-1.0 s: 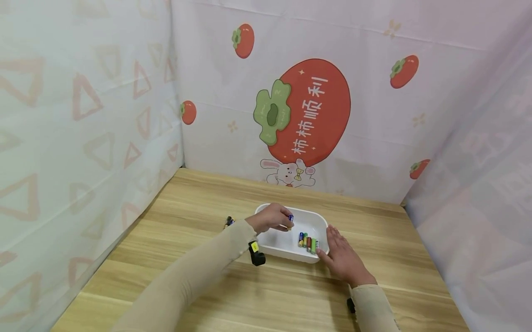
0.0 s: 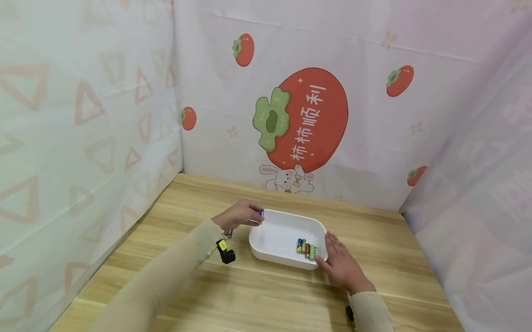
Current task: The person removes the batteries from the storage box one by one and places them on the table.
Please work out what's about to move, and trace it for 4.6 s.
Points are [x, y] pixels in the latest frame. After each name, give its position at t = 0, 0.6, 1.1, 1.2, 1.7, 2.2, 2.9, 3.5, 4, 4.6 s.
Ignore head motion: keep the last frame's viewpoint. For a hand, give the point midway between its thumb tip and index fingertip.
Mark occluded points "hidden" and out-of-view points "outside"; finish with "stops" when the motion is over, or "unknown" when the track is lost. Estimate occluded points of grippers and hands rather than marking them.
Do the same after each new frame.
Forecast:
blue and gold battery: [261, 214] [241, 210] [230, 211] [228, 212] [222, 213] [220, 218] [221, 224] stops
left hand: [264, 218] [242, 209] [230, 212] [229, 212] [223, 214] [221, 219] [222, 225] [220, 225] [220, 225] [223, 216]

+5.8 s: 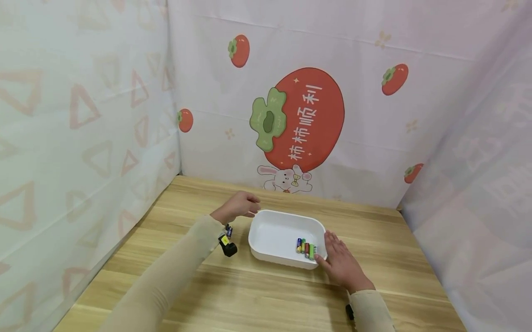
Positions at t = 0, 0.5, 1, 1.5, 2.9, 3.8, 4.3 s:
left hand: [260, 206] [277, 213] [289, 223] [295, 233] [299, 248] [299, 245] [298, 240]

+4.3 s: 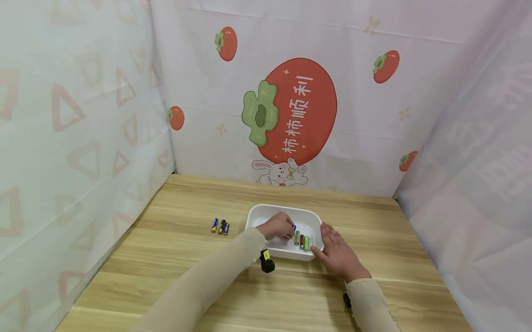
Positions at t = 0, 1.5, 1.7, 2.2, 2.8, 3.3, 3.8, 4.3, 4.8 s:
blue and gold battery: [293, 230] [272, 218] [268, 216] [254, 211] [233, 209] [219, 213] [212, 218] stops
left hand: [295, 234] [274, 220] [270, 219] [255, 211] [233, 209] [219, 213] [213, 218] stops

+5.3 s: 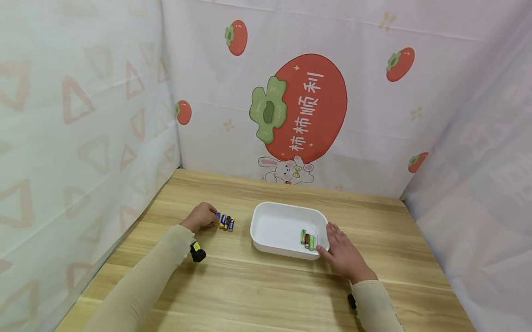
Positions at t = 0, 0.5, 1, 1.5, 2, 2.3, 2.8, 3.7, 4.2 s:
left hand: [216, 219] [217, 216] [228, 208] [242, 205] [261, 209] [271, 213] [283, 220] [297, 231] [302, 235]

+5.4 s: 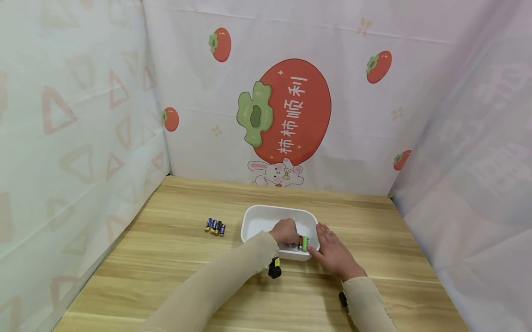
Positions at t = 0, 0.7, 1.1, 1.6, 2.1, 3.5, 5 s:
green and gold battery: hidden [294, 235] [294, 231] [288, 227] [282, 223] [252, 213] [211, 215]
left hand: [296, 244] [295, 235] [296, 234] [290, 231] [284, 227] [254, 215] [211, 215]

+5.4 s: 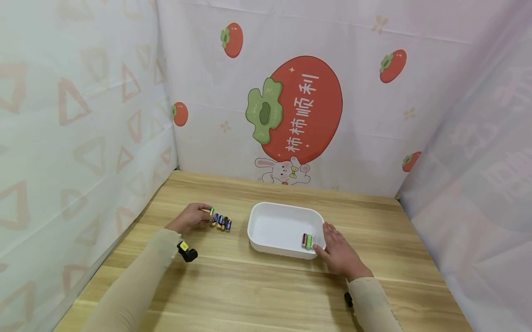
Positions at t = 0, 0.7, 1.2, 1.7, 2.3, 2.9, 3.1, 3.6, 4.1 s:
left hand: [211, 214] [211, 218] [212, 218] [211, 217] [224, 208] [248, 207] [257, 209] [275, 218] [286, 226]

